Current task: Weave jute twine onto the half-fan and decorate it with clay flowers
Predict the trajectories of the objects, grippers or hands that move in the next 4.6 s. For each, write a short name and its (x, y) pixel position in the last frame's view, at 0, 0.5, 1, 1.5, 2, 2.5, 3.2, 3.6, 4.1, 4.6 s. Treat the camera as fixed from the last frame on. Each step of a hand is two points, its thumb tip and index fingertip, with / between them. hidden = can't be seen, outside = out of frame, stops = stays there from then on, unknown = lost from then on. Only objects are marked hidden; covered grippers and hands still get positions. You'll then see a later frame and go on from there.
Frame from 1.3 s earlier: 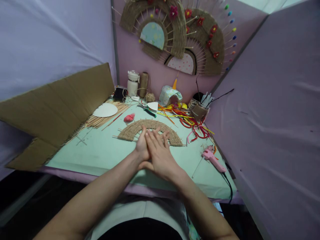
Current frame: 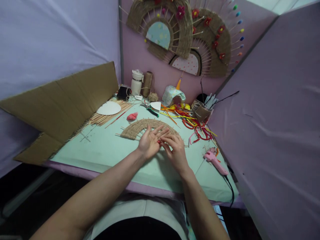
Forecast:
small pink clay piece: (159, 142) hidden hidden hidden hidden (163, 137) (163, 139) (164, 138) (164, 139) (162, 134)
left hand: (149, 124)/(164, 124) (150, 125)/(163, 126) (145, 121)/(160, 122) (148, 125)/(164, 125) (157, 130)/(161, 130) (161, 133)/(162, 130) (166, 135)/(164, 135) (166, 136)/(164, 136) (167, 140)/(164, 139) (162, 132)/(160, 130)
right hand: (162, 142)/(159, 138) (156, 145)/(152, 142) (150, 154)/(152, 138) (149, 151)/(154, 133) (160, 137)/(158, 126) (171, 133)/(168, 128) (164, 137)/(164, 136) (164, 137)/(164, 138) (164, 140)/(165, 141) (168, 133)/(168, 134)

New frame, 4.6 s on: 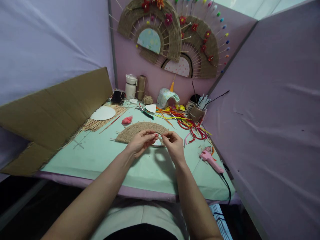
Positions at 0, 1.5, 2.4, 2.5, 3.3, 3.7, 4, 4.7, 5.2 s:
pink clay lump in plastic wrap: (127, 121) (127, 121) (126, 118) (127, 116) (132, 114) (131, 114) (130, 113) (118, 116) (118, 116)
small pink clay piece: (157, 137) hidden hidden hidden hidden hidden hidden hidden (166, 126)
left hand: (156, 135)/(154, 132) (125, 110)/(124, 113) (125, 116)/(123, 116) (124, 114)/(123, 115) (129, 115)/(127, 116) (129, 115)/(128, 118) (127, 114)/(125, 116) (138, 112)/(138, 121) (158, 130)/(157, 125)
right hand: (163, 136)/(163, 136) (138, 114)/(138, 115) (131, 112)/(133, 113) (131, 111)/(133, 112) (137, 112)/(140, 111) (136, 113)/(140, 110) (135, 113)/(139, 110) (146, 120)/(148, 120) (167, 126)/(167, 125)

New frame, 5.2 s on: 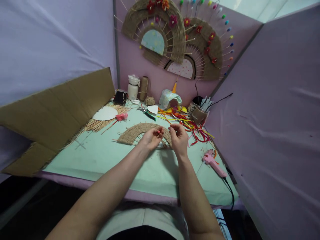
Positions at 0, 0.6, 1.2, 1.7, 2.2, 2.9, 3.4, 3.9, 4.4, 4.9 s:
small pink clay piece: (169, 128) (162, 128) hidden hidden hidden hidden hidden hidden hidden hidden
left hand: (160, 132)/(160, 127) (148, 121)/(157, 119) (142, 119)/(153, 116) (139, 119)/(151, 115) (137, 118)/(152, 115) (136, 118)/(152, 116) (138, 118)/(154, 116) (137, 119)/(152, 117) (139, 119)/(155, 117) (142, 121)/(158, 119)
right hand: (171, 128)/(170, 127) (163, 130)/(163, 126) (149, 143)/(151, 126) (145, 147)/(147, 129) (145, 146)/(149, 127) (144, 145)/(148, 127) (145, 145)/(150, 126) (143, 148)/(148, 127) (144, 145)/(149, 126) (149, 143)/(153, 126)

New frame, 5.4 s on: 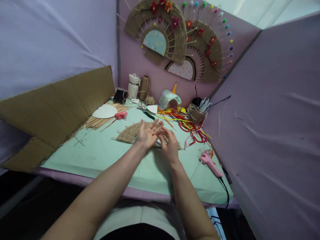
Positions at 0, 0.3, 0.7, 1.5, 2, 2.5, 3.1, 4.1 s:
small pink clay piece: (153, 135) (154, 138) (154, 138) (180, 137) (177, 138) (176, 138) hidden hidden
left hand: (144, 118)/(159, 118) (146, 118)/(161, 120) (146, 118)/(162, 121) (174, 146)/(176, 147) (172, 150)/(174, 151) (172, 150)/(174, 152) (171, 150)/(172, 150) (171, 150)/(172, 149)
right hand: (160, 135)/(160, 127) (157, 136)/(159, 129) (156, 137)/(156, 130) (181, 136)/(183, 131) (178, 139)/(177, 134) (177, 138)/(176, 134) (176, 134)/(175, 130) (174, 135)/(172, 131)

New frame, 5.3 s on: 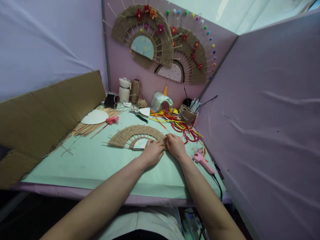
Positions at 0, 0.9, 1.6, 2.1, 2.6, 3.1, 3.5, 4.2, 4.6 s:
pink clay lump in plastic wrap: (113, 120) (114, 118) (141, 128) (143, 130) (142, 131) (142, 133) (142, 132) (123, 123) (117, 124)
left hand: (164, 152)/(166, 151) (118, 119)/(116, 113) (143, 128)/(144, 128) (143, 129)/(145, 130) (143, 130)/(145, 131) (142, 134)/(145, 134) (142, 133)/(145, 133) (125, 124)/(124, 122) (146, 126)/(145, 128)
right hand: (167, 139)/(165, 137) (149, 128)/(148, 123) (147, 129)/(150, 130) (147, 130)/(151, 130) (146, 132)/(145, 130) (144, 134)/(143, 133) (144, 133)/(144, 135) (149, 129)/(149, 130) (147, 132)/(143, 128)

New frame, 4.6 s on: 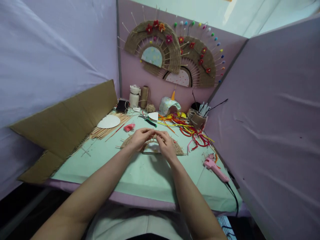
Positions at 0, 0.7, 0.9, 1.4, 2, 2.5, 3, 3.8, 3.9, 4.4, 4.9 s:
pink clay lump in plastic wrap: (129, 127) (129, 127) (129, 127) (129, 127) (129, 127) (129, 127) (129, 127) (129, 127) (129, 127) (134, 124) (142, 125)
small pink clay piece: (154, 134) (148, 132) (153, 132) (161, 130) (162, 131) (162, 132) (164, 134) hidden hidden hidden hidden
left hand: (156, 130)/(156, 132) (150, 124)/(150, 131) (153, 131)/(154, 128) (161, 128)/(161, 128) (160, 130)/(160, 127) (162, 128)/(162, 129) (165, 134)/(163, 133) (127, 119)/(127, 118) (128, 120)/(127, 120) (139, 129)/(137, 123) (144, 127)/(144, 124)
right hand: (157, 135)/(153, 131) (161, 133)/(158, 133) (161, 133)/(158, 132) (167, 132)/(166, 129) (163, 133)/(163, 130) (163, 134)/(165, 128) (164, 135)/(167, 128) (146, 121)/(146, 119) (144, 122)/(145, 120) (144, 124)/(145, 122) (145, 124)/(149, 119)

